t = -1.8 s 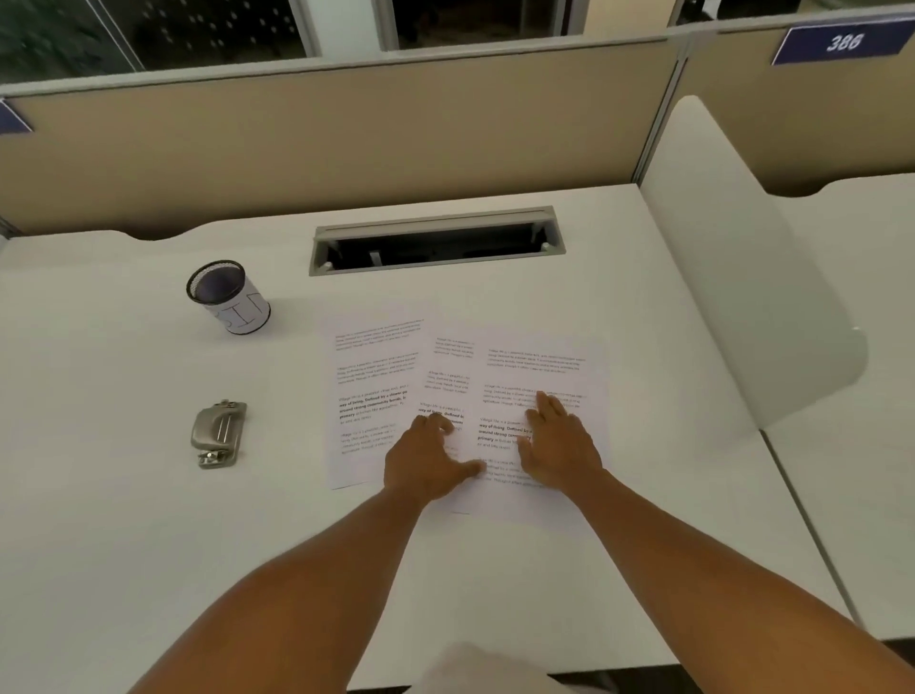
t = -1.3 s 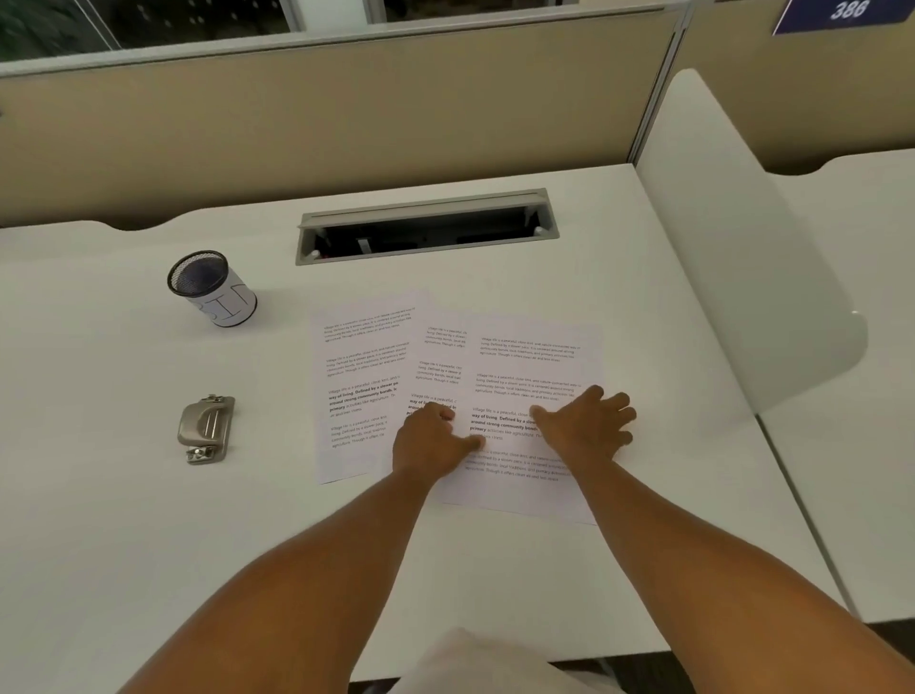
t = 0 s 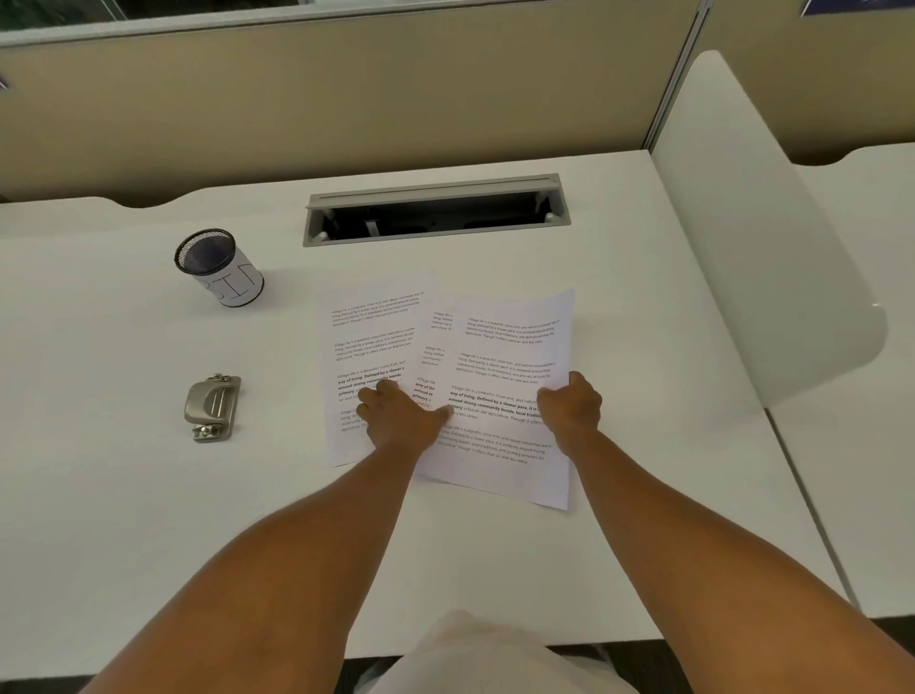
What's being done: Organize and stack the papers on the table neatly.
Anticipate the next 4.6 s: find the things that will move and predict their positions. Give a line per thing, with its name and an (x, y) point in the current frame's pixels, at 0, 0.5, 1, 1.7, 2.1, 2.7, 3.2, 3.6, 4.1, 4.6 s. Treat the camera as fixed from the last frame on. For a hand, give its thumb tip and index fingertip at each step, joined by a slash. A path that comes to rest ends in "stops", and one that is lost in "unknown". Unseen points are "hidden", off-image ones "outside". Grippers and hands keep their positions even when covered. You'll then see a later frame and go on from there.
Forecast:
printed white paper sheets: (469, 395) (475, 395) (460, 362) (416, 361) (405, 383) (408, 380) (411, 352) (418, 334) (434, 271) (443, 294)
left hand: (452, 408)/(391, 390) (444, 389)/(425, 383) (412, 374)/(412, 363) (367, 378)/(347, 386) (382, 388)/(332, 389) (356, 373)/(352, 367) (360, 364)/(359, 354) (391, 355)/(385, 337) (398, 302)/(384, 284) (403, 291)/(397, 276)
right hand: (550, 395)/(550, 388) (532, 393)/(537, 381) (512, 366)/(534, 359) (484, 346)/(479, 341) (465, 366)/(462, 358) (473, 364)/(465, 357) (471, 330)/(480, 326) (463, 321)/(465, 307) (491, 284)/(509, 255) (497, 286)/(511, 263)

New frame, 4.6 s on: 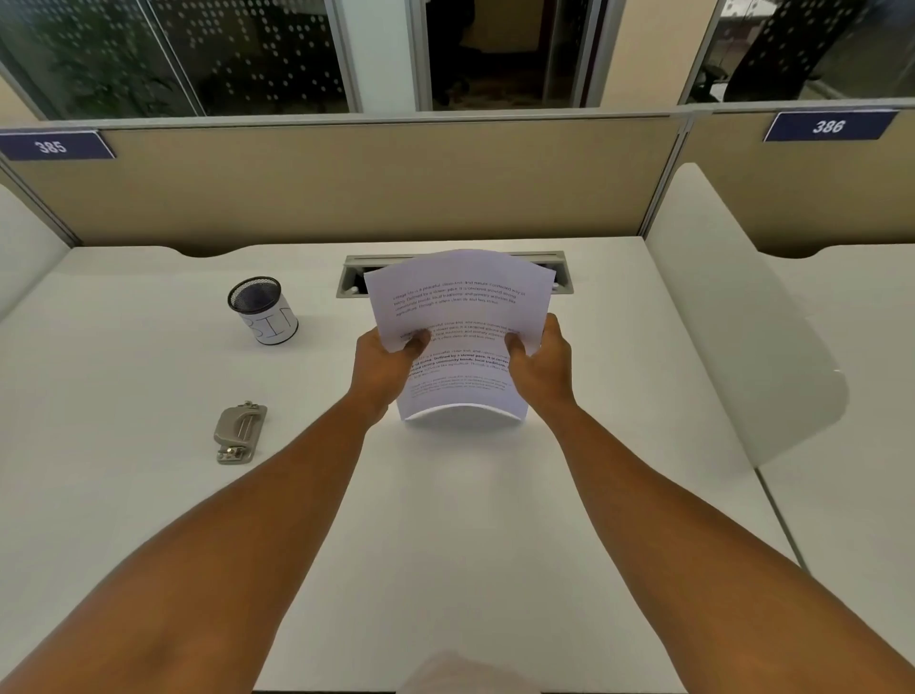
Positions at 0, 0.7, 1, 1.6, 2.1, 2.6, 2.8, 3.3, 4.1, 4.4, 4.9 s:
printed white paper sheets: (462, 335) (459, 346) (462, 344) (493, 308) (463, 324) (461, 342) (469, 359) (468, 375) (471, 371) (468, 372) (483, 356)
left hand: (428, 332)/(423, 320) (425, 363)/(420, 346) (415, 350)/(412, 344) (407, 354)/(394, 344) (390, 349)/(385, 337) (382, 353)/(380, 343) (390, 358)/(389, 345) (396, 377)/(391, 359) (397, 371)/(393, 356) (395, 379)/(393, 363) (383, 343)/(367, 334)
right hand: (507, 334)/(520, 316) (508, 360)/(519, 336) (516, 348)/(521, 336) (529, 349)/(539, 328) (523, 362)/(542, 340) (539, 386)/(554, 374) (544, 398)/(555, 380) (540, 403)/(551, 382) (549, 394)/(560, 377) (550, 385)/(556, 375) (560, 376)/(563, 368)

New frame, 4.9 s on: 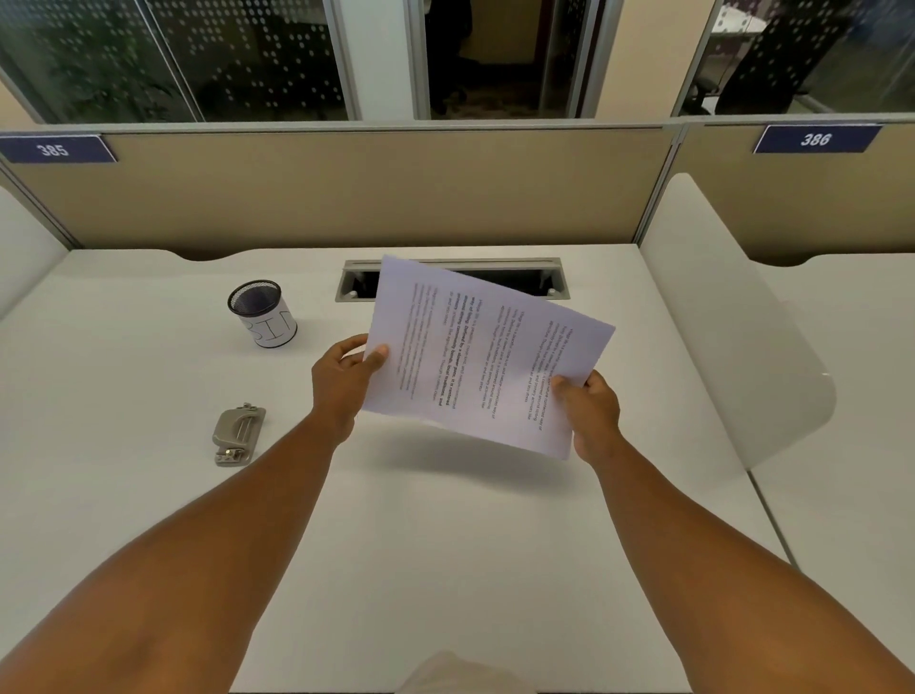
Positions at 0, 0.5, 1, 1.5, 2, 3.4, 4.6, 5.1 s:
printed white paper sheets: (482, 359) (474, 310) (446, 301) (472, 329) (476, 351) (499, 305) (471, 325) (477, 346)
left hand: (383, 345)/(368, 337) (412, 343)/(407, 344) (409, 328)/(407, 316) (423, 336)/(427, 330) (430, 347)/(430, 333) (410, 343)/(406, 337) (393, 334)/(391, 327) (396, 347)/(394, 336)
right hand: (557, 379)/(560, 371) (529, 374)/(539, 350) (528, 380)/(541, 362) (528, 387)/(533, 373) (531, 385)/(531, 371) (540, 348)/(547, 336) (542, 376)/(559, 362) (548, 398)/(558, 379)

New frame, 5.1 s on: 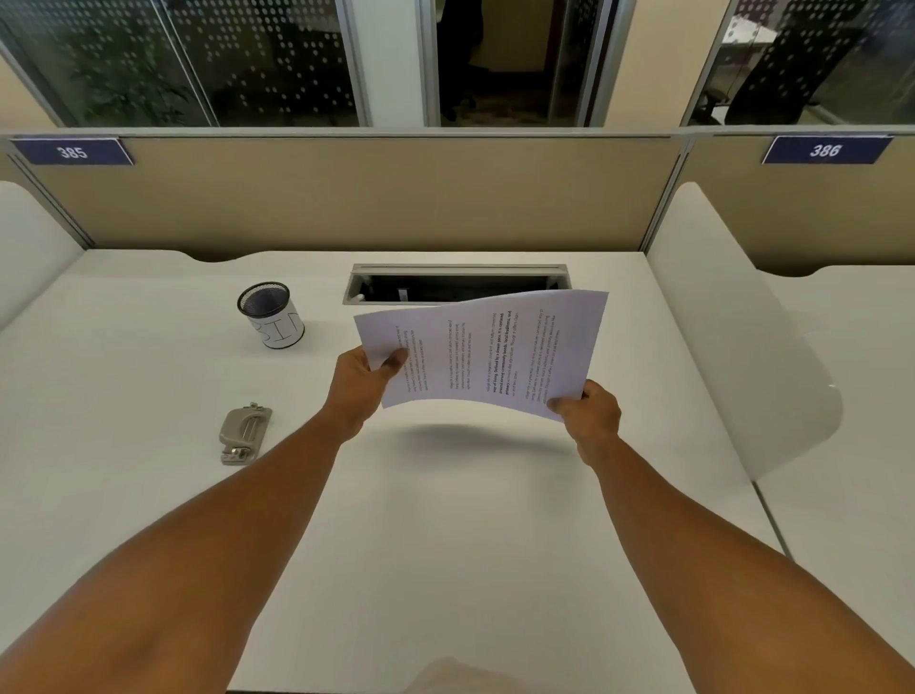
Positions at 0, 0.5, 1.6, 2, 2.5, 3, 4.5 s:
printed white paper sheets: (482, 351) (483, 369) (479, 389) (472, 387) (484, 369) (491, 341) (452, 375)
left hand: (402, 350)/(400, 340) (411, 368)/(410, 356) (403, 371)/(402, 363) (391, 354)/(392, 349) (379, 360)/(375, 350) (402, 355)/(399, 353) (415, 359)/(415, 355)
right hand: (551, 404)/(562, 385) (556, 406)/(566, 393) (559, 397)/(568, 387) (560, 381)/(562, 378) (573, 369)/(573, 370) (567, 370)/(569, 366) (512, 394)/(517, 393)

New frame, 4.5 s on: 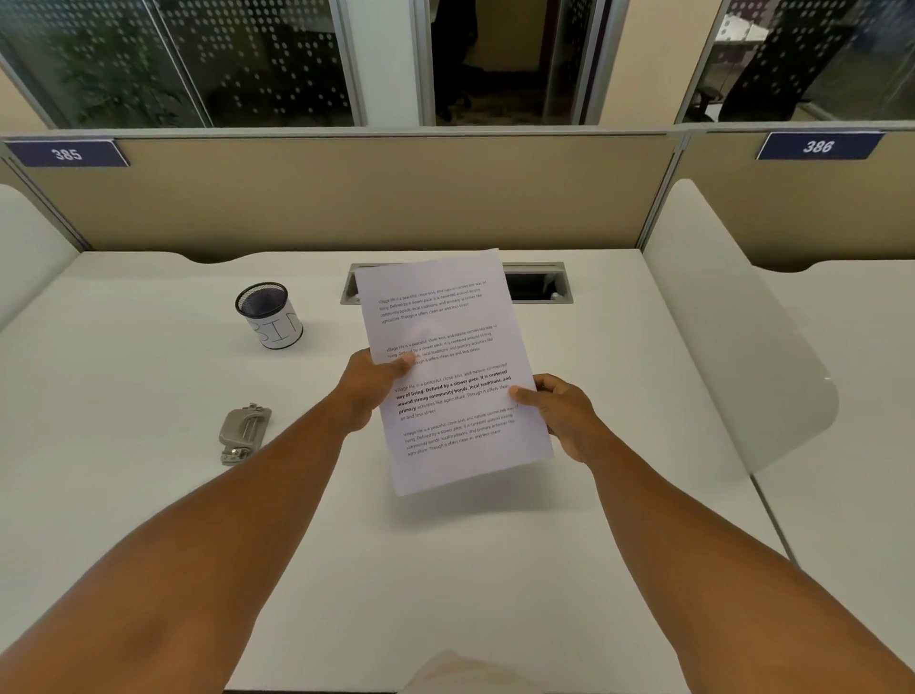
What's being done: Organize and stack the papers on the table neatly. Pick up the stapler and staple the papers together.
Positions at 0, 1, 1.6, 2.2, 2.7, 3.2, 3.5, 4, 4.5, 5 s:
printed white paper sheets: (452, 372) (477, 420) (458, 430) (446, 432) (450, 423) (457, 403) (466, 401) (477, 395) stops
silver metal hole punch (stapler): (244, 434) (244, 434) (240, 431) (244, 433) (267, 422) (355, 406) (382, 401) (395, 398) (400, 397) (406, 400)
left hand: (414, 357)/(415, 353) (327, 399)/(334, 394) (251, 411)/(231, 413) (228, 421)/(231, 446) (252, 406)/(247, 430) (345, 394)/(345, 408) (369, 391)/(369, 404) (384, 386)/(388, 399) (389, 391)/(394, 402) (398, 394)/(401, 402)
right hand: (511, 391)/(516, 390) (522, 408)/(517, 398) (504, 421)/(500, 411) (493, 420)/(489, 411) (497, 413)/(493, 402) (508, 397)/(502, 385) (517, 394)/(512, 382) (526, 383)/(521, 373) stops

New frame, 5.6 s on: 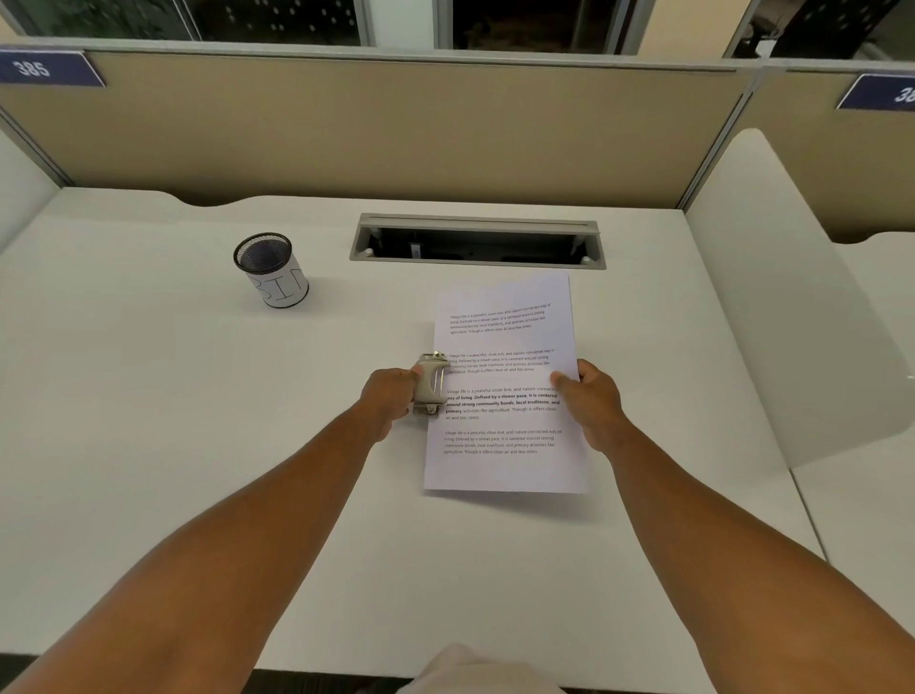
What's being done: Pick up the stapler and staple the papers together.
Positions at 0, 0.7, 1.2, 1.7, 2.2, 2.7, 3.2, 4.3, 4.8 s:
printed white paper sheets: (503, 386) (515, 399) (513, 412) stops
silver metal hole punch (stapler): (430, 385) (445, 397) stops
left hand: (417, 371)/(420, 381) (436, 378)/(433, 399) (432, 387)/(430, 402) (434, 381)/(430, 399) (437, 387)/(431, 402) (441, 385)/(435, 393) (440, 386)/(431, 392) (440, 382)/(431, 388) (406, 398)/(412, 413)
right hand: (557, 374)/(551, 364) (564, 390)/(558, 382) (562, 393)/(562, 389) (560, 393)/(584, 388) (534, 414)/(552, 391) (533, 417)/(552, 392) (533, 417)/(552, 393) (531, 412)/(551, 392) (543, 421)/(565, 401)

